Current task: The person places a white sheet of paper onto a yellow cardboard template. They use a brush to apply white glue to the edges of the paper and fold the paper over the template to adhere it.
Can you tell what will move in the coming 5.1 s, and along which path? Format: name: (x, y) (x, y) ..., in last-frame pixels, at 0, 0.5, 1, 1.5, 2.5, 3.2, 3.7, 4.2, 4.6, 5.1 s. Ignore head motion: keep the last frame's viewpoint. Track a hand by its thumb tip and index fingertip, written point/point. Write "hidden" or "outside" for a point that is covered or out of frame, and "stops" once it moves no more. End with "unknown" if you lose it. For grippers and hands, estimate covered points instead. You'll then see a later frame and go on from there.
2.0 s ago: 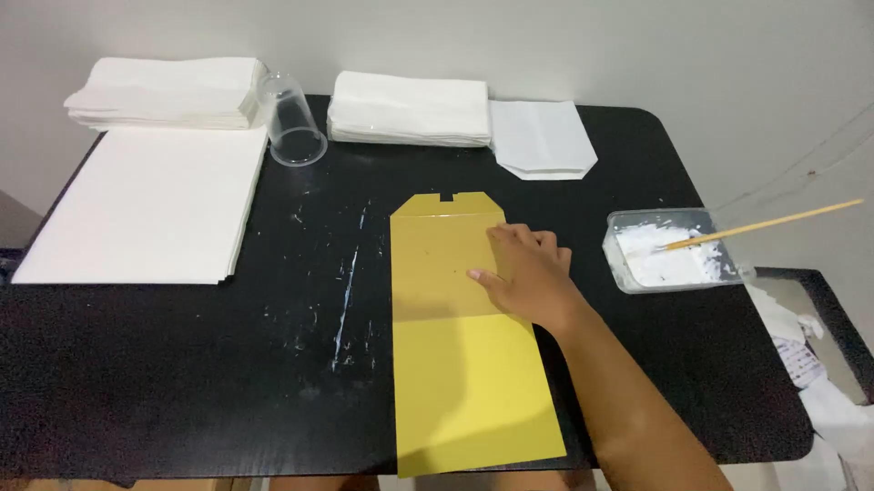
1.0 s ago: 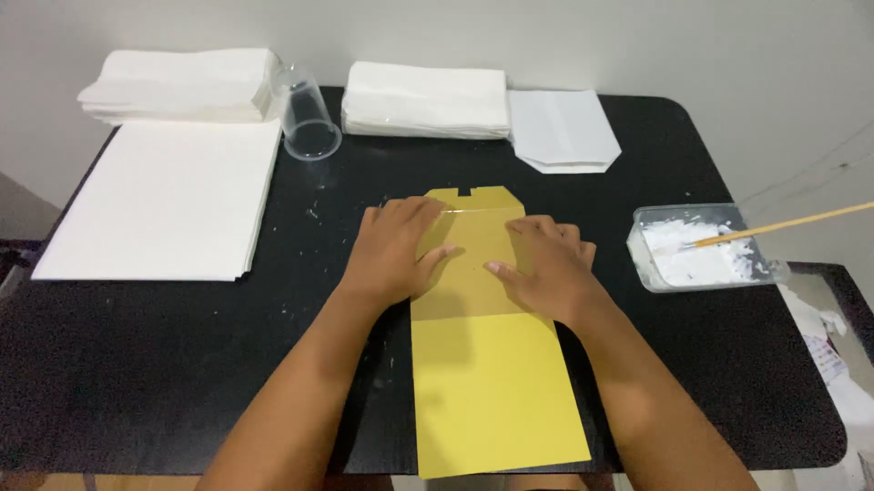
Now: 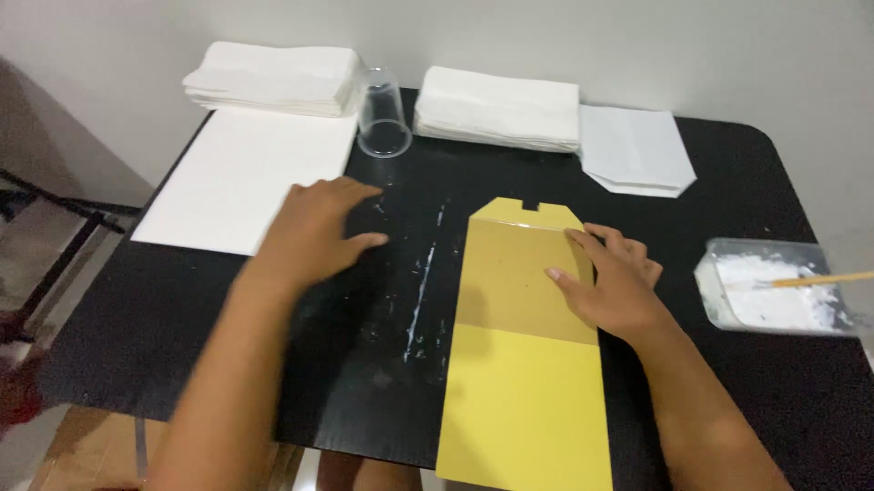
white sheet of paper: (246, 172) (246, 172) (254, 179) (261, 176) (250, 175) (211, 162) (204, 253) (289, 415) (553, 279) (554, 285)
left hand: (378, 240)/(379, 195) (282, 250)/(292, 243) (279, 222)/(271, 214) (275, 249)/(285, 220) (240, 232)/(256, 203) (141, 193)/(134, 180) (54, 256)/outside unknown
right hand: (557, 271)/(569, 231) (555, 273)/(569, 234) (555, 274)/(568, 235) (478, 231)/(490, 183) (292, 108)/(266, 104) (289, 95)/(283, 99) (156, 162)/(143, 131) (526, 446)/(472, 395) (753, 272)/(779, 251) (676, 250)/(665, 235)

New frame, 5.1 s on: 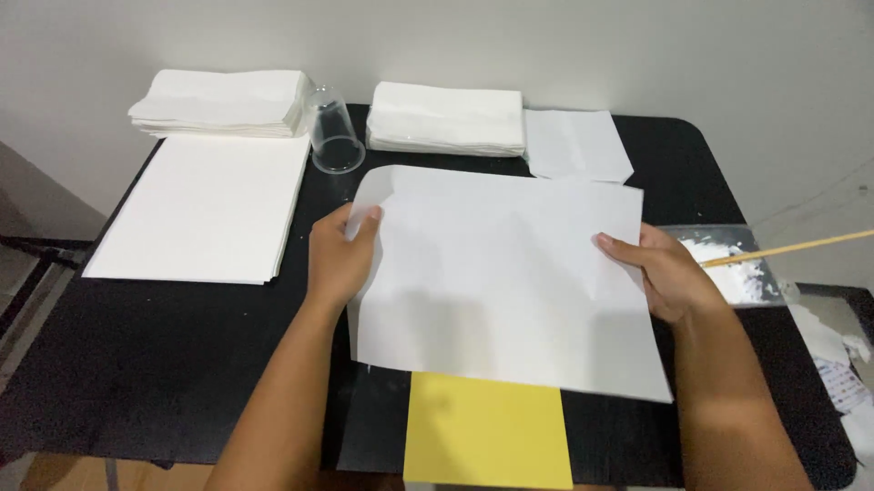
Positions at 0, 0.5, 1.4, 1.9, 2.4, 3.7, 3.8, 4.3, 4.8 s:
yellow cardboard template: (486, 402) (486, 402) (454, 452) outside (281, 477) (253, 490) (252, 490) (439, 428) (489, 345)
white sheet of paper: (503, 280) (536, 244) (653, 229) (616, 363) (487, 336) (480, 294) (476, 291) (472, 274) (472, 274)
left hand: (375, 209)/(387, 211) (353, 198)/(371, 190) (388, 292)/(408, 282) (235, 407)/(239, 407) (200, 399)/(199, 398) (155, 394)/(151, 391) (157, 390)/(151, 389) (390, 247)/(395, 240) (444, 222)/(450, 222)
right hand: (603, 237)/(596, 225) (662, 217)/(670, 204) (737, 204)/(747, 194) (611, 250)/(619, 220) (537, 256)/(557, 220) (500, 294)/(499, 253) (501, 291)/(489, 257) (536, 266)/(520, 237) (549, 253)/(536, 226)

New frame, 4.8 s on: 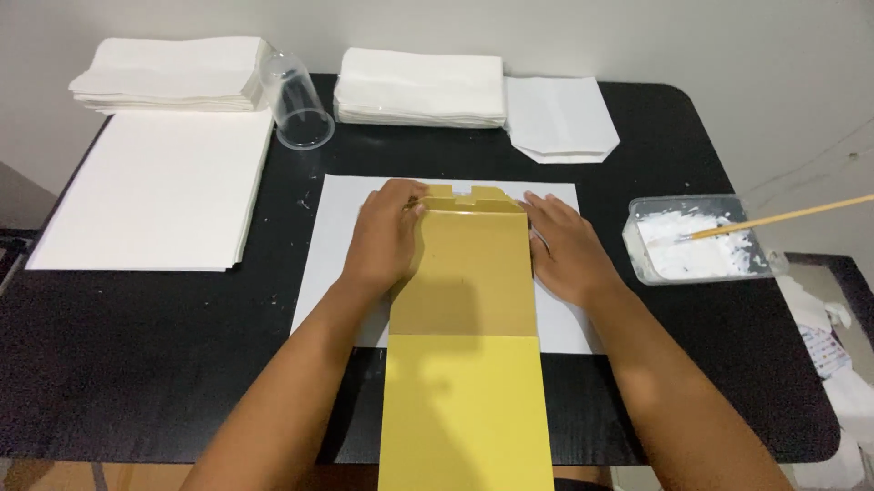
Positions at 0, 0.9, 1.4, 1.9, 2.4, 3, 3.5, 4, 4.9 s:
left hand: (418, 202)/(425, 203) (416, 210)/(420, 213) (413, 213)/(418, 212) (422, 229)/(417, 218) (424, 228)/(417, 220) (424, 232)/(417, 222) (440, 240)/(422, 199) (431, 227)/(435, 209) (430, 220)/(430, 209)
right hand: (532, 233)/(519, 204) (530, 220)/(517, 199) (530, 221)/(518, 201) (529, 222)/(518, 201) (527, 225)/(518, 202) (514, 233)/(517, 200) stops

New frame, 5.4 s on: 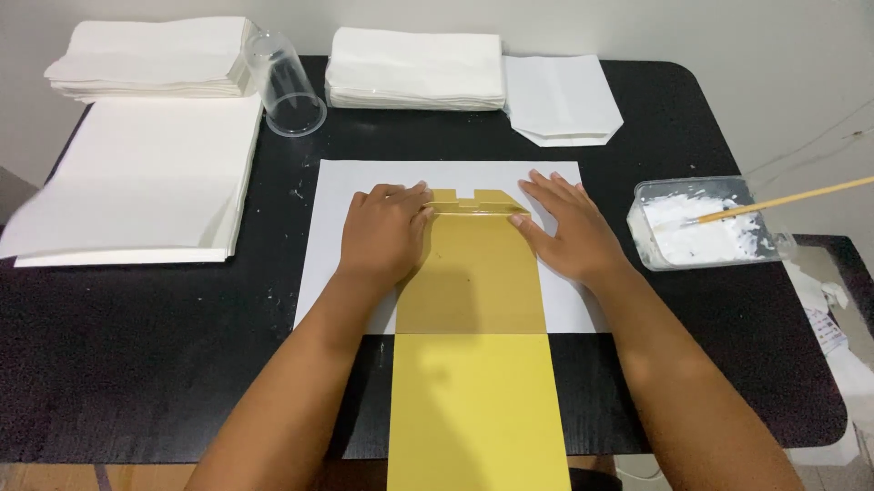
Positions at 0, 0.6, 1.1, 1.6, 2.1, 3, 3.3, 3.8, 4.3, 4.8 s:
left hand: (428, 210)/(428, 199) (446, 221)/(429, 167) (495, 275)/(481, 211) (491, 275)/(483, 214) (489, 274)/(481, 214) (489, 273)/(482, 214) (489, 273)/(482, 214) (489, 273)/(482, 213) (477, 262)/(474, 211) (490, 269)/(486, 211)
right hand: (515, 214)/(520, 185) (515, 214)/(520, 185) (514, 215)/(519, 184) (537, 214)/(559, 179) (562, 226)/(594, 181) (566, 221)/(607, 172) (573, 218)/(601, 171) (549, 224)/(563, 172) (488, 242)/(494, 185) (505, 226)/(492, 192)

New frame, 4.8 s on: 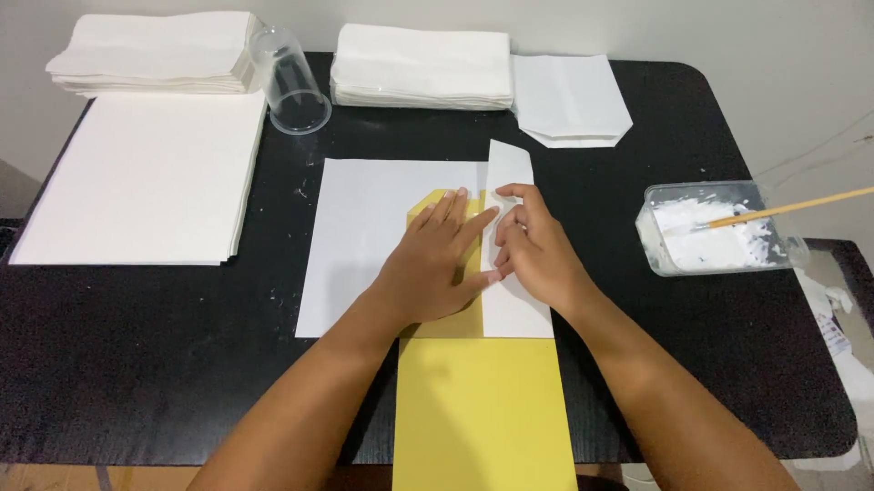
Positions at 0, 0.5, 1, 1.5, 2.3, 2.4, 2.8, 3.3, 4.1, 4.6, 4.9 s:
white sheet of paper: (455, 247) (454, 247) (455, 248) (459, 250) (473, 250) (472, 250) (460, 252) stops
left hand: (497, 273)/(493, 213) (492, 281)/(488, 220) (489, 283)/(485, 217) (493, 282)/(486, 213) (541, 230)/(543, 177) (544, 225)/(541, 166) (564, 264)/(565, 225) (565, 262)/(564, 215) (555, 235)/(543, 191) (538, 271)/(531, 215) (525, 289)/(513, 231)
right hand: (514, 229)/(500, 194) (534, 221)/(528, 193) (515, 229)/(524, 192) (515, 354)/(528, 293) (531, 344)/(530, 292) (544, 338)/(530, 293) (560, 327)/(536, 307) (553, 325)/(532, 305) (543, 326)/(533, 305) (541, 324)/(536, 307) (534, 269)/(550, 280)

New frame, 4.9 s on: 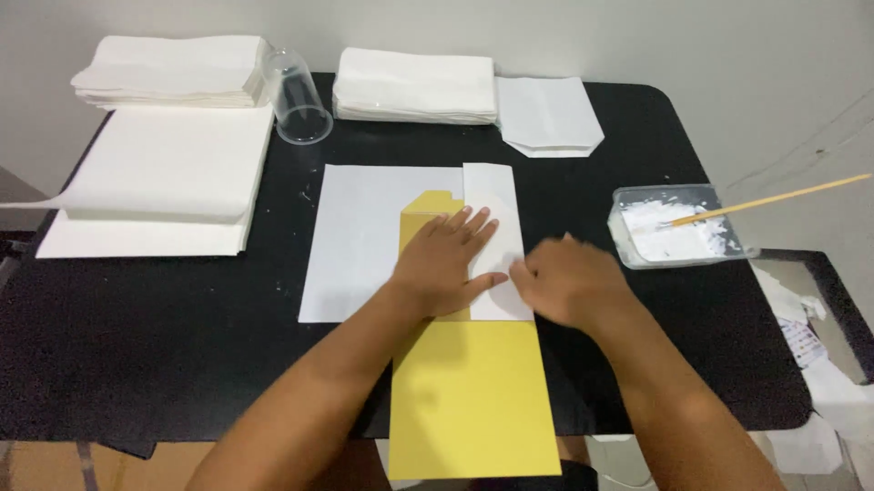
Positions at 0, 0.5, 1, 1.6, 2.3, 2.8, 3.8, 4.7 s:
left hand: (506, 274)/(496, 226) (504, 270)/(488, 227) (348, 193)/(311, 184) (373, 219)/(338, 193) (364, 204)/(332, 192) (401, 213)/(404, 227) (470, 248)/(472, 242) (483, 265)/(469, 215)
right hand: (513, 254)/(529, 268) (471, 184)/(473, 166) (465, 193)/(470, 168) (465, 192)/(472, 167) (464, 193)/(471, 167) (464, 195)/(471, 168) (473, 194)/(473, 170) (475, 181)/(480, 159)

